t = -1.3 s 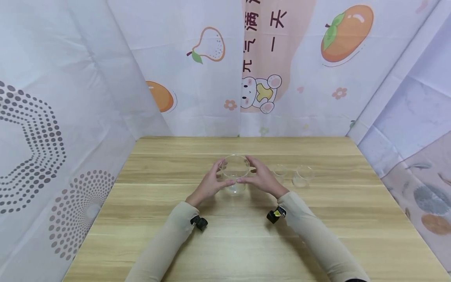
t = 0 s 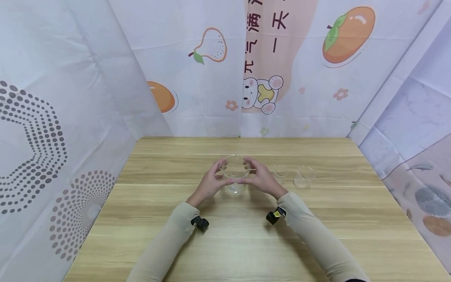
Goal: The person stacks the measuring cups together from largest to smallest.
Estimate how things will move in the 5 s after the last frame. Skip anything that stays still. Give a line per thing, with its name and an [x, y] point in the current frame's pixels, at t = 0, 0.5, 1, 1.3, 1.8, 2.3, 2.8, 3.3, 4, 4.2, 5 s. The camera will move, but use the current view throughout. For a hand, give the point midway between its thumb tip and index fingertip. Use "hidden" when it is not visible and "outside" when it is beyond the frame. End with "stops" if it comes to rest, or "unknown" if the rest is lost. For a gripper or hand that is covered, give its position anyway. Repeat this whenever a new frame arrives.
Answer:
large clear measuring cup: [235, 174] [237, 174] [239, 179] [242, 183] [242, 191] [244, 195] stops
left hand: [230, 170] [231, 170] [234, 175] [235, 179] [238, 189] stops
right hand: [238, 170] [240, 171] [242, 178] [244, 182] [247, 191] [248, 195] [247, 195] [248, 194] [253, 189] [254, 187] [267, 174]

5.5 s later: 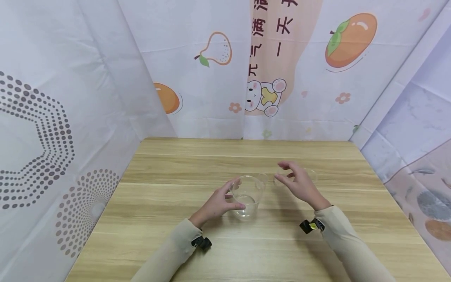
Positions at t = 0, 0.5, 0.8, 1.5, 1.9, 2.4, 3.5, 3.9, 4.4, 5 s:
right hand: [276, 170] [284, 164] [287, 163] [297, 161] [301, 164] [303, 170] [305, 175] [306, 174] [305, 172] [305, 166]

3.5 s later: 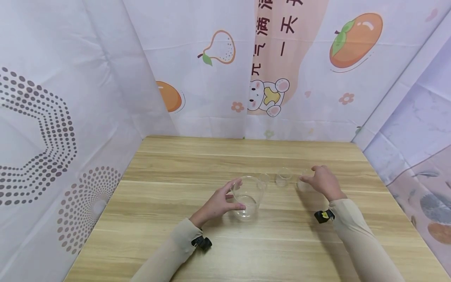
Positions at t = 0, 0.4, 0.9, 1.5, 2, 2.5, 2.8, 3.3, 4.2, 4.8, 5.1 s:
medium clear measuring cup: [306, 181] [306, 182] [306, 180] [305, 176] [303, 171] [302, 169] [300, 168] [296, 167] [284, 169] [276, 171] [271, 173]
right hand: [307, 176] [308, 175] [307, 173] [308, 166] [305, 163] [301, 162] [299, 161] [294, 160] [283, 161] [273, 164] [268, 166]

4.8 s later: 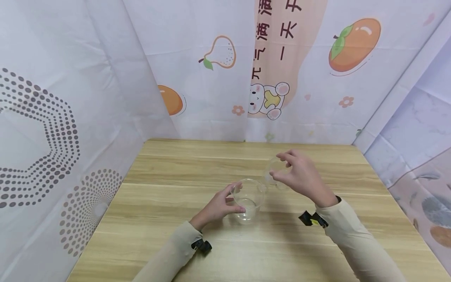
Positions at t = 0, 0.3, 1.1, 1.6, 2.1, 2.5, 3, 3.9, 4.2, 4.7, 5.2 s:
medium clear measuring cup: [276, 172] [270, 174] [259, 180] [252, 187] [249, 192] [248, 194] [245, 197] stops
right hand: [273, 166] [268, 169] [256, 176] [248, 182] [244, 190] [243, 193] [239, 197] [237, 200] stops

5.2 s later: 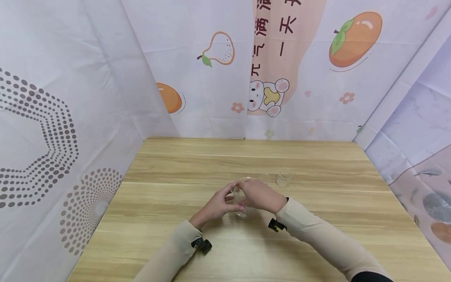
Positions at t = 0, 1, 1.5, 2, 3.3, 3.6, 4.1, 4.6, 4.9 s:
right hand: [235, 198] [237, 195] [239, 190] [242, 185] [251, 174] [254, 173] [260, 169] [271, 158] [278, 156]

